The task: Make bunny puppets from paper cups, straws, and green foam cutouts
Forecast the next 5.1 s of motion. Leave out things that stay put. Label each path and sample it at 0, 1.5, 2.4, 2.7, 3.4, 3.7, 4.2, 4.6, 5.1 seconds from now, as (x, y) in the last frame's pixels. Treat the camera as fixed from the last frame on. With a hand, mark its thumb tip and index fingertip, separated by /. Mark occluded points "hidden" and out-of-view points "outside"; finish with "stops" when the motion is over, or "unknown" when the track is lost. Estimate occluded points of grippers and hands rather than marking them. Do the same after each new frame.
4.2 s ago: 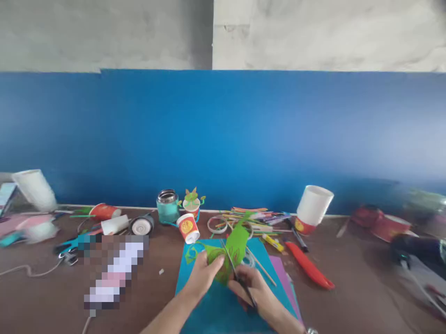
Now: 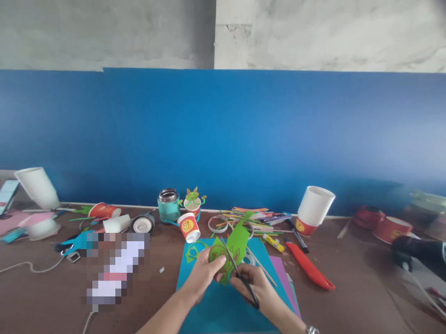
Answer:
right hand: (226, 284)/(234, 285) (225, 285)/(230, 280) (226, 280)/(234, 284) (227, 279)/(233, 281) (227, 281)/(235, 284) (226, 280)/(234, 283) (226, 283)/(232, 282) (226, 283)/(232, 285) (227, 283)/(233, 273)

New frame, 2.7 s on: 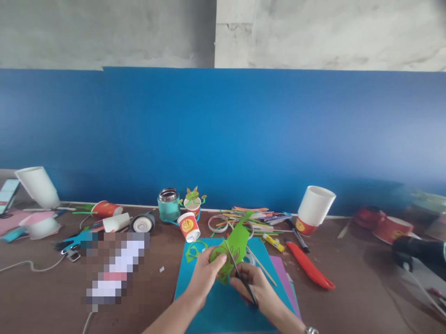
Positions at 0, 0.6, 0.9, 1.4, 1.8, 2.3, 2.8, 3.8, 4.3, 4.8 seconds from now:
right hand: (227, 279)/(233, 281) (227, 281)/(235, 284) (226, 280)/(234, 283) (226, 282)/(232, 281) (226, 282)/(232, 285) (227, 283)/(233, 272) (228, 282)/(234, 266) (228, 282)/(233, 269) (227, 285)/(233, 271) (227, 286)/(230, 274)

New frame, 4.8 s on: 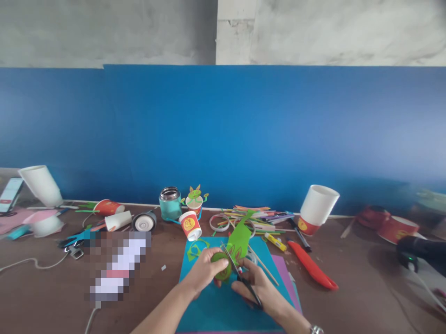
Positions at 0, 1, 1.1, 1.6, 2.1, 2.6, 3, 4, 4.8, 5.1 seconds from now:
black-handled scissors: (240, 275) (239, 276) (243, 274) (249, 266) (244, 266) (245, 267) (249, 263) (241, 271) stops
large green foam sheet: (240, 239) (239, 241) (240, 241) (238, 243) (239, 240) (237, 241) (236, 243) (224, 220) (242, 224) (241, 222)
round green face cutout: (221, 265) (220, 266) (214, 262) (210, 271) hidden hidden hidden hidden hidden hidden
left hand: (230, 260)/(230, 264) (226, 258)/(226, 258) (221, 252)/(220, 258) (210, 254)/(209, 264) (218, 257)/(223, 251) (222, 269)/(221, 262) (222, 272)/(220, 263) (214, 248)/(211, 245) (225, 260)/(222, 254) (226, 259)/(221, 252)
right hand: (229, 284)/(232, 272) (228, 284)/(235, 282) (230, 278)/(235, 276) (239, 262)/(241, 262) (235, 271)/(236, 269) (234, 268)/(235, 269) (240, 263)/(240, 263) (232, 282)/(235, 286) (233, 271)/(235, 277) (232, 271)/(236, 279)

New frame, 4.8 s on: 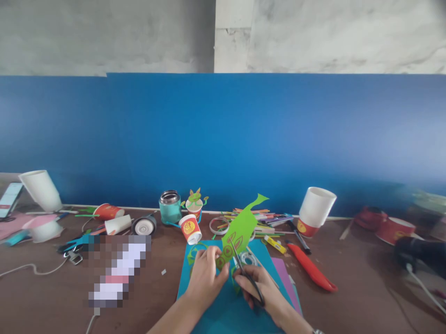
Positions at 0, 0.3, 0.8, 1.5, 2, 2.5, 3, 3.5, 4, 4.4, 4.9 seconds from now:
large green foam sheet: (242, 227) (241, 225) (242, 224) (253, 233) (257, 237) (260, 244) (261, 248) (251, 250) stops
small green cutout with red drawing: hidden hidden hidden hidden hidden hidden hidden (216, 247) (222, 246) (226, 252) (226, 254)
left hand: (225, 263)/(222, 257) (226, 263)/(221, 255) (225, 261)/(224, 249) (227, 263)/(226, 251) (223, 261)/(227, 248) (226, 263)/(227, 250) (226, 264)/(227, 254) (220, 255)/(215, 245) (218, 249)/(214, 239) (222, 253)/(216, 239) (221, 251)/(218, 241)
right hand: (233, 275)/(235, 281) (232, 274)/(236, 283) (233, 274)/(238, 284) (232, 273)/(236, 284) (232, 274)/(240, 285) (233, 274)/(239, 286) (235, 276)/(239, 283) (231, 281)/(233, 285) (230, 282)/(234, 284) (228, 283)/(233, 288) (232, 273)/(234, 279)

